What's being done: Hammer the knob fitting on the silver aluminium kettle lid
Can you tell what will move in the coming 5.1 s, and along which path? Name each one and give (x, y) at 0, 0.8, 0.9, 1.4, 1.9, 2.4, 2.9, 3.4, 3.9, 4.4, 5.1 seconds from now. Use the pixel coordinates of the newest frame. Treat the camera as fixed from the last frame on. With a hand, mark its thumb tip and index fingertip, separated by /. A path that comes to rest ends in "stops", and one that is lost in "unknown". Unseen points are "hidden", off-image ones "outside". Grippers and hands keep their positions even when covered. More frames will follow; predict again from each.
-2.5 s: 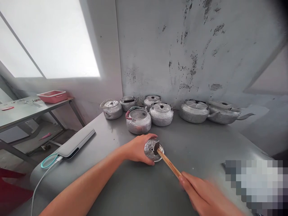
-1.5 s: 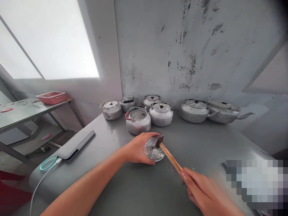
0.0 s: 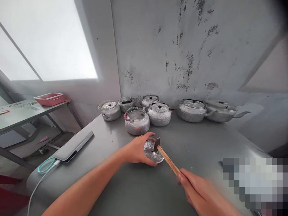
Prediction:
silver aluminium kettle lid: (153, 151) (154, 151) (154, 151) (154, 151) (154, 152) (154, 152) (154, 152) (154, 151) (153, 151) (153, 152) (163, 163)
wooden-handled hammer: (171, 163) (172, 159) (170, 164) (169, 164) (169, 165) (178, 156) (174, 164) (171, 164) (170, 165) (179, 153) (199, 157)
left hand: (157, 168)/(156, 134) (158, 168)/(156, 134) (158, 168)/(157, 135) (157, 168)/(157, 135) (158, 168)/(157, 135) (153, 167)/(159, 137) (157, 167)/(157, 135) (158, 169)/(158, 139) (156, 165)/(155, 140) (150, 150)/(152, 141) (161, 178)/(164, 153)
right hand: (178, 175)/(182, 193) (177, 174)/(183, 193) (178, 175)/(181, 193) (178, 175)/(180, 191) (179, 176)/(182, 193) (184, 166)/(187, 185) (180, 174)/(184, 191) (177, 175)/(182, 194) (178, 176)/(182, 193) (182, 164)/(184, 177) (190, 158)/(188, 157)

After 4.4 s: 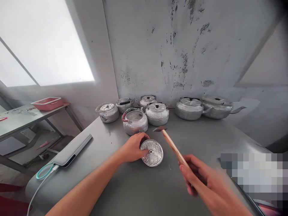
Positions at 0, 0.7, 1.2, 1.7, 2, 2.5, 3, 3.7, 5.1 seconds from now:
silver aluminium kettle lid: (152, 152) (161, 163) (161, 162) (159, 159) (157, 156) (156, 153) (156, 154) (156, 162) (152, 157)
wooden-handled hammer: (176, 152) (196, 156) (193, 157) (192, 157) (191, 157) (190, 157) (189, 158) (189, 157) (177, 160)
left hand: (148, 151)/(150, 141) (159, 178)/(162, 153) (160, 176)/(165, 147) (159, 171)/(164, 145) (159, 169)/(163, 149) (158, 162)/(160, 150) (159, 162)/(160, 146) (162, 183)/(165, 158) (148, 170)/(157, 140)
right hand: (179, 163)/(182, 176) (187, 157)/(185, 156) (185, 159)/(187, 164) (185, 159)/(189, 167) (183, 159)/(184, 164) (181, 161)/(181, 166) (181, 159)/(184, 168) (182, 160)/(187, 171) (187, 175)/(183, 166)

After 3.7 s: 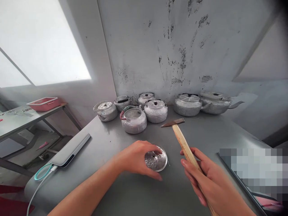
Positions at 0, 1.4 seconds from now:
silver aluminium kettle lid: (156, 159) (151, 154)
wooden-handled hammer: (189, 154) (176, 157)
left hand: (161, 179)/(164, 155) (148, 167)/(157, 137)
right hand: (181, 156)/(187, 167) (186, 171)/(182, 162)

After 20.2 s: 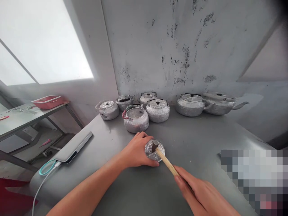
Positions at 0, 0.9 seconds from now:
wooden-handled hammer: (170, 166) (175, 157)
left hand: (160, 167)/(157, 144) (163, 167)/(156, 137)
right hand: (177, 176)/(172, 185) (179, 168)/(172, 168)

